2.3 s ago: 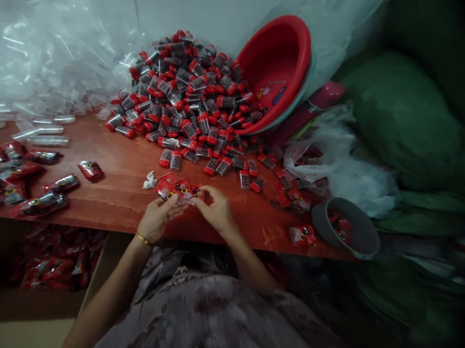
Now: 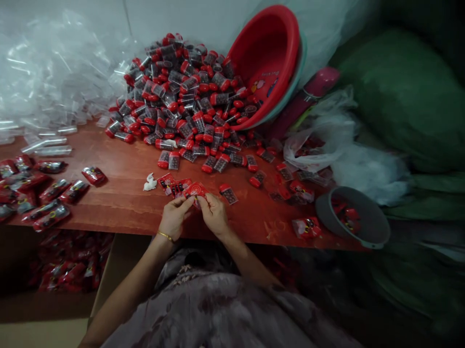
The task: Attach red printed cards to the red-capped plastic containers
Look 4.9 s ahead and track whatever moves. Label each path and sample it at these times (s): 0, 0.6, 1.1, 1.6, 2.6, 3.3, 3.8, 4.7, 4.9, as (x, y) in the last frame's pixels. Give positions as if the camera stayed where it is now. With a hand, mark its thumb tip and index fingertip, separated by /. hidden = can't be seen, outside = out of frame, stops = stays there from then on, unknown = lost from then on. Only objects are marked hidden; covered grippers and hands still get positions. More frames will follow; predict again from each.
red-capped plastic container: (228, 194) (228, 196) (214, 221) (211, 214) (198, 206) (188, 199) (98, 192) (77, 199) (77, 199)
red printed card: (195, 193) (197, 195) (200, 204) (202, 206) (190, 197) (182, 196) (95, 193) (75, 201) (75, 201)
red-capped plastic container: (257, 179) (257, 179) (257, 179) (257, 179) (257, 179) (257, 179) (257, 178) (227, 188) (226, 190)
left hand: (196, 198)/(193, 199) (194, 191)/(192, 197) (198, 197)/(196, 204) (200, 200)/(197, 203) (199, 199)/(201, 206) (200, 203)/(199, 202) (109, 192)/(115, 187) (184, 190)/(186, 188) (186, 191)/(189, 185)
right hand: (200, 196)/(198, 205) (232, 201)/(229, 196) (224, 221)/(216, 219) (222, 217)/(214, 213) (205, 206)/(201, 206) (196, 206)/(197, 206) (236, 180)/(246, 174) (211, 203)/(215, 192) (202, 200)/(203, 188)

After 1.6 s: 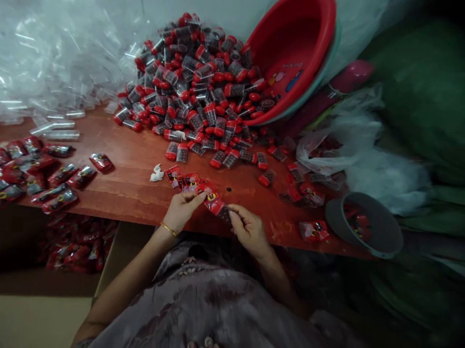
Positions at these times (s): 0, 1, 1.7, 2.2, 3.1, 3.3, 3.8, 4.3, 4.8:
red-capped plastic container: (220, 210) (208, 200) (197, 194) (107, 180) (86, 184) stops
red printed card: (212, 201) (200, 191) (191, 190) (103, 181) (84, 186) stops
red-capped plastic container: (267, 178) (267, 178) (267, 178) (267, 176) (236, 184) (236, 186) (236, 186) (237, 187) (234, 195)
left hand: (209, 195)/(206, 197) (209, 193)/(209, 201) (210, 198)/(208, 197) (117, 180)/(123, 175) (191, 183)/(194, 181) (195, 184)/(198, 179) (205, 190)/(201, 193) (202, 184)/(197, 190) (200, 186)/(196, 191)
right hand: (231, 213)/(222, 209) (214, 200)/(209, 201) (205, 201)/(205, 200) (245, 177)/(256, 171) (218, 198)/(223, 188) (210, 195)/(212, 183) (209, 190)/(206, 201) (242, 192)/(235, 176) (233, 201)/(234, 192)

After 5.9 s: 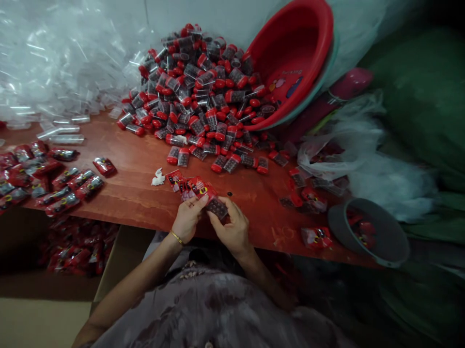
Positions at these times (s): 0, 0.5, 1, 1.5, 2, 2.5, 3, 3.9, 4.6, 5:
red-capped plastic container: (215, 206) (206, 204) (207, 197) (199, 201) (107, 183) (106, 196) stops
red printed card: (205, 195) (196, 194) (200, 188) (192, 193) (105, 184) (103, 196) stops
left hand: (210, 196)/(211, 197) (204, 191)/(209, 192) (205, 196)/(209, 204) (202, 194)/(206, 193) (93, 175)/(103, 174) (170, 184)/(170, 175) (156, 185)/(160, 185) (188, 182)/(188, 177) (198, 194)/(194, 195) (200, 189)/(197, 193)
right hand: (211, 210)/(215, 199) (207, 211)/(204, 209) (208, 204)/(205, 205) (198, 211)/(199, 213) (163, 161)/(163, 149) (214, 172)/(211, 163) (216, 178)/(215, 167) (212, 180)/(213, 170) (204, 191)/(200, 198) (230, 179)/(235, 171)

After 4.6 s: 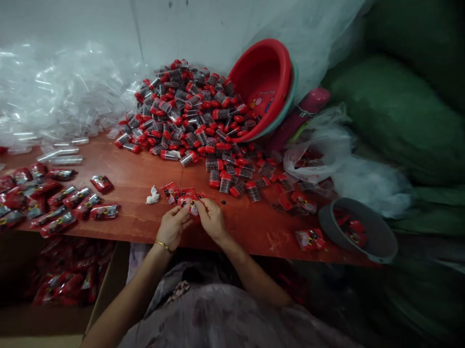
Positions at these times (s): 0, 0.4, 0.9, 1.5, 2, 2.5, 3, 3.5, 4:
red-capped plastic container: (238, 189) (234, 186) (217, 223) (206, 220) (197, 216) (188, 213) (106, 196) stops
red printed card: (191, 206) (196, 204) (198, 208) (195, 206) (188, 206) (184, 207) (103, 196) stops
red-capped plastic container: (253, 191) (253, 191) (253, 191) (253, 191) (253, 191) (253, 191) (240, 190) (228, 204) (230, 203)
red printed card: hidden hidden hidden hidden hidden hidden hidden (195, 204) (193, 194)
left hand: (192, 204)/(189, 205) (194, 199)/(192, 203) (193, 203)/(192, 209) (200, 211)/(195, 208) (198, 205)/(200, 208) (197, 215)/(201, 219) (120, 187)/(136, 187) (189, 201)/(191, 198) (196, 206)/(192, 194)
right hand: (199, 201)/(195, 209) (224, 189)/(227, 181) (217, 229)/(214, 228) (208, 223)/(204, 222) (199, 222)/(196, 223) (189, 224)/(198, 230) (232, 201)/(237, 191) (226, 210)/(228, 201) (201, 201)/(197, 208)

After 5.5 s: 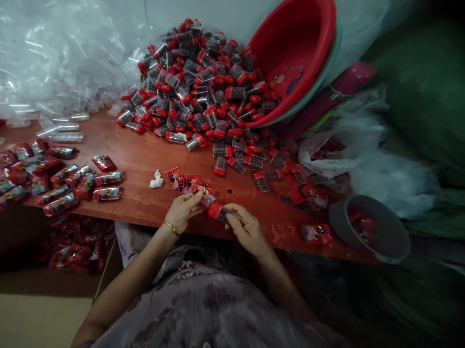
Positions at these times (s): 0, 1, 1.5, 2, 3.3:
red-capped plastic container: (222, 213) (202, 201) (196, 198) (175, 189) (109, 168)
red printed card: (206, 197) (192, 192) (190, 191) (170, 189) (106, 169)
left hand: (205, 191)/(201, 198) (206, 195)/(208, 197) (205, 196)/(208, 203) (187, 186)/(194, 195) (198, 187)/(197, 176)
right hand: (229, 215)/(222, 211) (210, 203)/(206, 203) (203, 203)/(206, 206) (184, 193)/(186, 200) (203, 186)/(201, 193)

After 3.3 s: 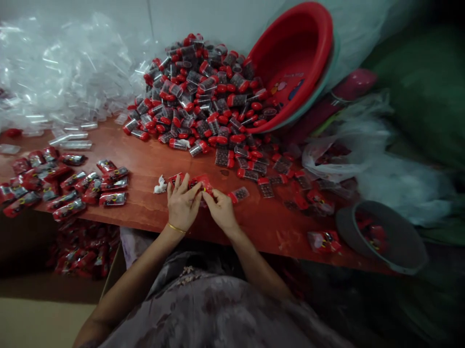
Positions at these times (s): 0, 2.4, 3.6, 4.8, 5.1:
red-capped plastic container: (238, 195) (220, 221) (210, 202) (170, 187) (105, 164)
red printed card: (201, 189) hidden (198, 192) (167, 186) (103, 164)
red-capped plastic container: (266, 188) (266, 188) (266, 188) (266, 188) (253, 184)
right hand: (206, 192)/(205, 198) (220, 222)/(216, 219) (211, 207)/(210, 206) (231, 189)/(231, 189) (246, 193)/(246, 185)

